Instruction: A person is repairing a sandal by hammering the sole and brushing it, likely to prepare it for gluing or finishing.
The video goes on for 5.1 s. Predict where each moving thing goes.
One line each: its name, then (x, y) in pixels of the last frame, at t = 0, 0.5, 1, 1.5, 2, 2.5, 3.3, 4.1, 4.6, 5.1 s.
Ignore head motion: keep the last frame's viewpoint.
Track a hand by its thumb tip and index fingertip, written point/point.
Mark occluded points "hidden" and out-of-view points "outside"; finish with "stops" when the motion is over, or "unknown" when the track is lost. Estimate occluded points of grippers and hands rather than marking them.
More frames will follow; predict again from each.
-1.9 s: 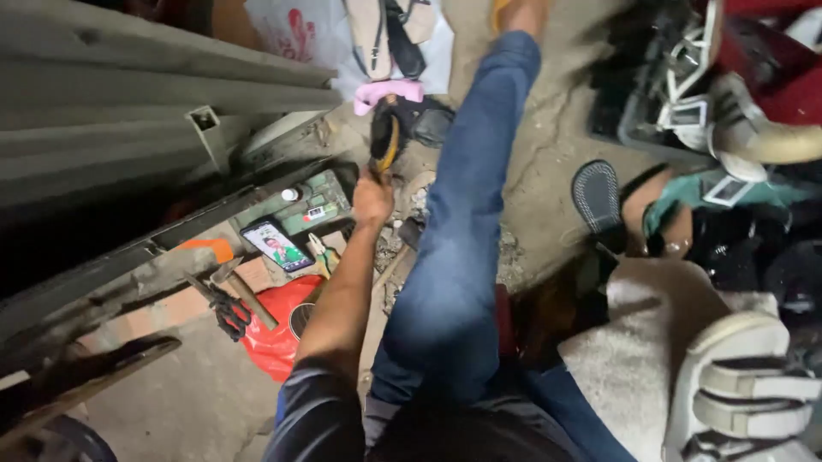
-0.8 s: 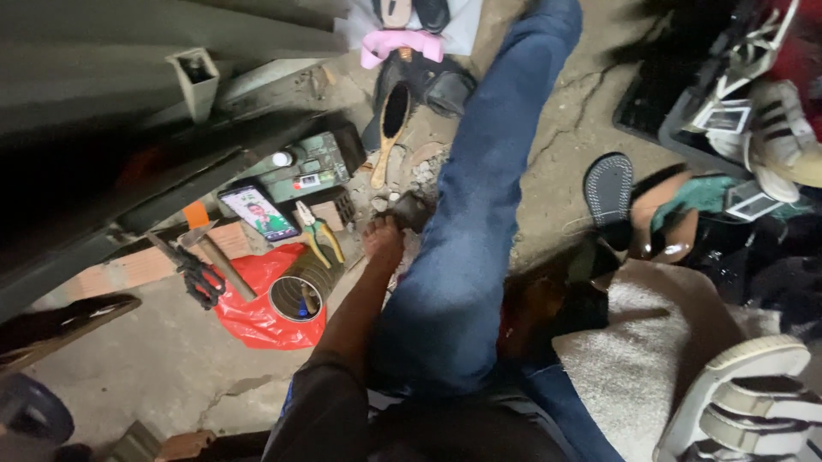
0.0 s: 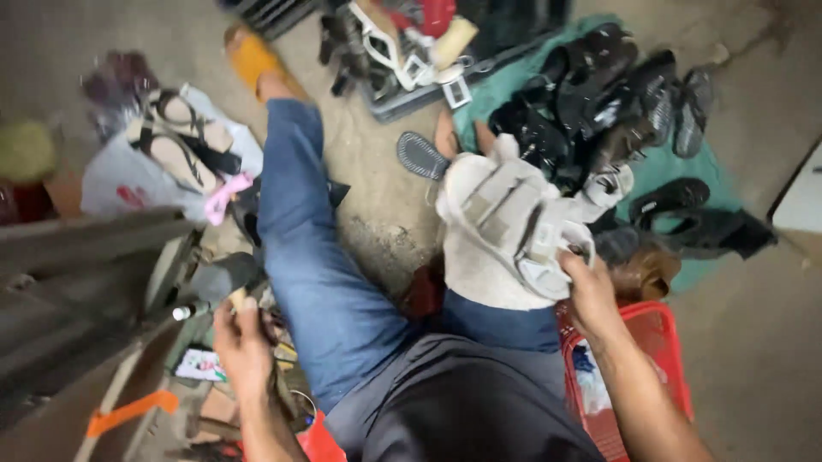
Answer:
rubber mallet with wooden handle: (231, 281) (533, 294) (693, 317) (553, 315) (529, 262) (484, 243) (481, 236) (523, 268) (552, 314) (567, 317)
white strappy sandal with cream sole: (514, 225) (544, 234) (507, 248) (512, 257) (529, 277) (544, 261) (564, 236) (562, 219) (547, 209) (538, 209)
left hand: (252, 302)/(254, 304) (439, 302)/(437, 311) (515, 313)/(511, 280) (452, 315)/(452, 296) (448, 273)/(442, 296) (432, 251)/(443, 240) (454, 248)/(465, 232) (497, 280)/(497, 296) (503, 307)/(496, 332) (506, 309)/(497, 326)
right hand: (559, 253)/(552, 237) (581, 278)/(578, 245) (573, 292)/(559, 256) (576, 304)/(560, 257) (592, 336)/(571, 272) (596, 311)/(583, 263) (595, 286)/(592, 259) (574, 258)/(553, 262) (548, 246)/(531, 244) (549, 241)/(530, 245)

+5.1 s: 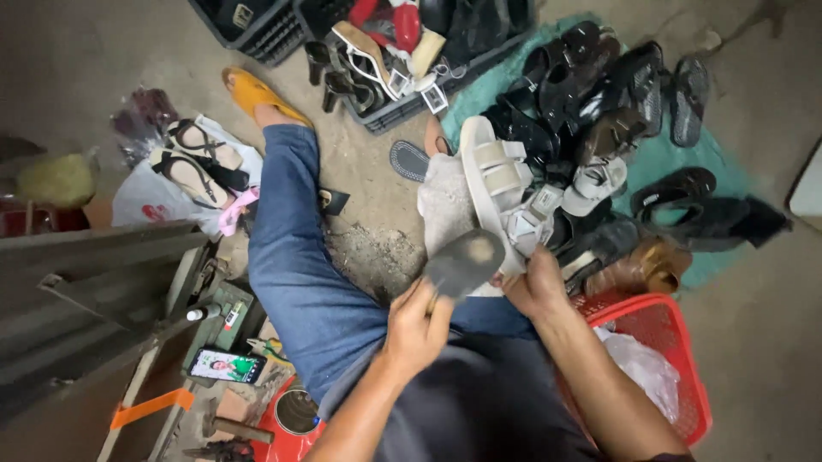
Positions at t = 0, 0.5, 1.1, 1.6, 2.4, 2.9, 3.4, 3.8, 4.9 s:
rubber mallet with wooden handle: (462, 267) (435, 262) (407, 192) (438, 193) (426, 223) (405, 162) (445, 165) (473, 175) (480, 247)
white strappy sandal with cream sole: (503, 199) (500, 218) (502, 214) (499, 215) (507, 235) (496, 232) (489, 238) (501, 243) (505, 245)
left hand: (454, 284)/(449, 302) (436, 277)/(421, 308) (406, 225)/(410, 222) (419, 207)/(425, 206) (429, 251)/(430, 267) (403, 193)/(404, 184) (440, 185)/(435, 170) (464, 205)/(463, 187) (481, 287)/(469, 263)
right hand: (515, 229)/(499, 234) (516, 254)/(500, 258) (511, 294)/(514, 232) (492, 251)/(509, 190) (505, 232)/(516, 190) (496, 231)/(504, 186) (480, 230)/(498, 182) (483, 231)/(495, 191) (509, 244)/(510, 217)

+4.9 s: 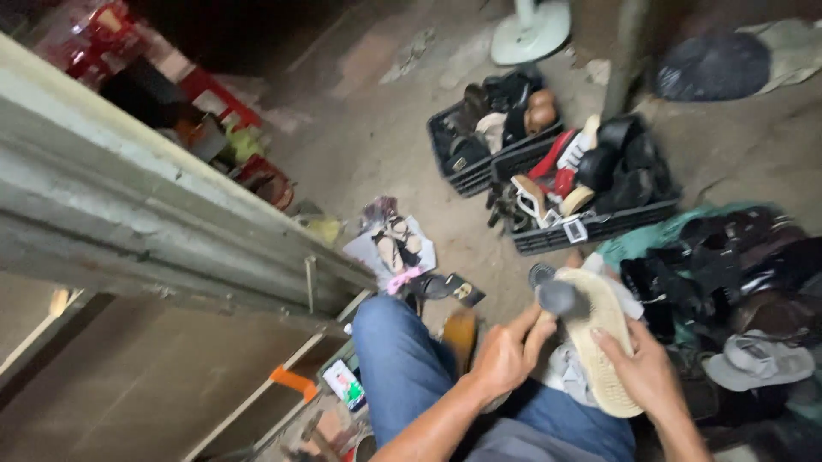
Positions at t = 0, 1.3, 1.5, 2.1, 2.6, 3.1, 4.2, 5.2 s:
rubber mallet with wooden handle: (559, 300) (477, 260) (496, 279) (529, 320) (571, 318) (608, 328) (536, 264) (536, 274)
white strappy sandal with cream sole: (600, 340) (545, 271) (559, 287) (618, 328) (645, 367) (672, 380) (598, 270) (629, 295)
left hand: (551, 327)/(550, 315) (466, 289)/(475, 291) (481, 297)/(488, 293) (528, 350)/(523, 337) (562, 356)/(562, 351) (583, 362)/(583, 361) (528, 286)/(532, 283) (524, 293)/(523, 293)
right hand: (602, 335)/(612, 320) (541, 243)/(556, 249) (559, 248)/(577, 252) (645, 291)/(648, 304) (659, 322)/(655, 325) (697, 344)/(677, 342) (595, 234)/(611, 239) (675, 278)/(673, 280)

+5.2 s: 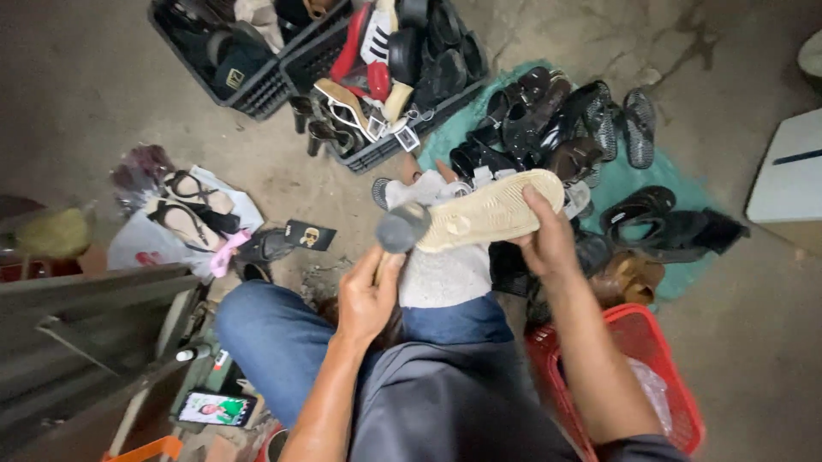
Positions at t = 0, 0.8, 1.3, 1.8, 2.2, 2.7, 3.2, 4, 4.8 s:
rubber mallet with wooden handle: (401, 231) (391, 226) (365, 220) (401, 234) (452, 268) (368, 201) (407, 233) (433, 253) (443, 296)
white strappy sandal with cream sole: (488, 213) (476, 248) (444, 236) (456, 231) (481, 249) (524, 181) (435, 205) (451, 215) (448, 217)
left hand: (397, 259)/(394, 257) (398, 254)/(392, 250) (379, 245)/(382, 257) (401, 268)/(394, 254) (441, 291)/(433, 271) (365, 239)/(365, 218) (397, 257)/(396, 249) (427, 283)/(418, 259) (422, 320)/(421, 319)
right hand: (525, 187)/(517, 183) (515, 257)/(543, 224) (469, 241)/(489, 209) (476, 247)/(501, 213) (501, 272)/(511, 247) (525, 226)/(556, 201) (446, 233)/(462, 201) (440, 175)/(461, 138) (439, 162)/(463, 144)

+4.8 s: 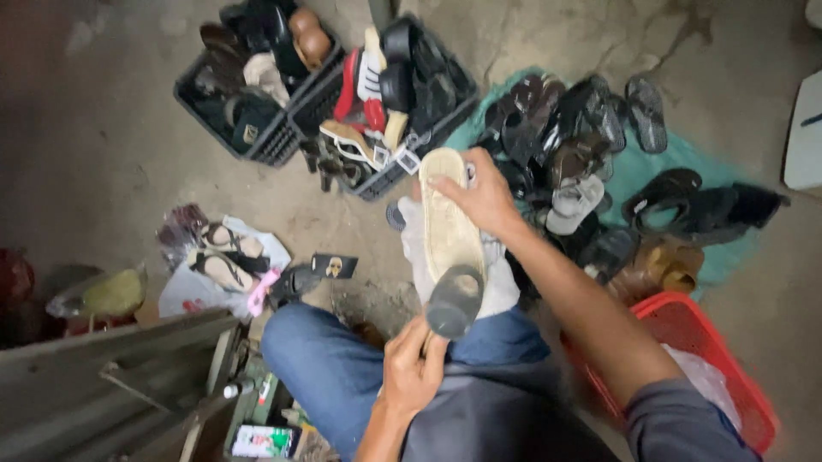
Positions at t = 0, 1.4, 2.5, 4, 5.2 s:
rubber mallet with wooden handle: (453, 304) (459, 302) (456, 269) (371, 215) (392, 221)
white strappy sandal with cream sole: (452, 228) (452, 245) (467, 237) (453, 223) (470, 229)
left hand: (434, 329)/(434, 328) (445, 326)/(449, 306) (438, 289)/(439, 266) (379, 240)/(395, 253) (391, 242)/(401, 237)
right hand: (435, 178)/(458, 157) (492, 271)/(501, 244) (516, 287)/(523, 266) (451, 246)/(450, 214) (448, 240)/(446, 223)

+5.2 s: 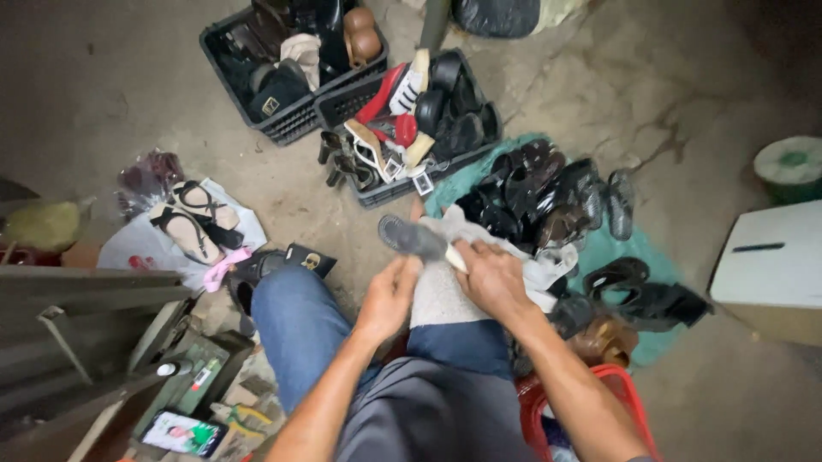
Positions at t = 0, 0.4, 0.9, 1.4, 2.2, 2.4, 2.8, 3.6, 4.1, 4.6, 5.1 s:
rubber mallet with wooden handle: (412, 240) (401, 223) (466, 274) (460, 278) (497, 334) (480, 315) (487, 316) (469, 296) (449, 282) (456, 285) (475, 320)
white strappy sandal with cream sole: (482, 267) (502, 250) (527, 291) (512, 298) (491, 304) (494, 311) (497, 301) (485, 311) (487, 292) (485, 287) (503, 322)
left hand: (409, 260)/(414, 257) (408, 275)/(405, 296) (447, 305)/(454, 272) (448, 302)/(452, 293) (459, 341)/(470, 327) (459, 340)/(463, 321) (461, 329)/(461, 312) (451, 314)/(449, 287) (443, 308)/(433, 286) (449, 312)/(437, 283) (466, 353)/(447, 313)
right hand: (458, 272)/(460, 255) (474, 260)/(482, 228) (505, 298)/(539, 281) (511, 342)/(527, 303) (492, 368)/(508, 347) (489, 365)/(509, 343) (505, 350)/(516, 334) (487, 359)/(502, 338) (479, 319)/(502, 270) (479, 321)/(487, 282) (516, 319)/(521, 310)

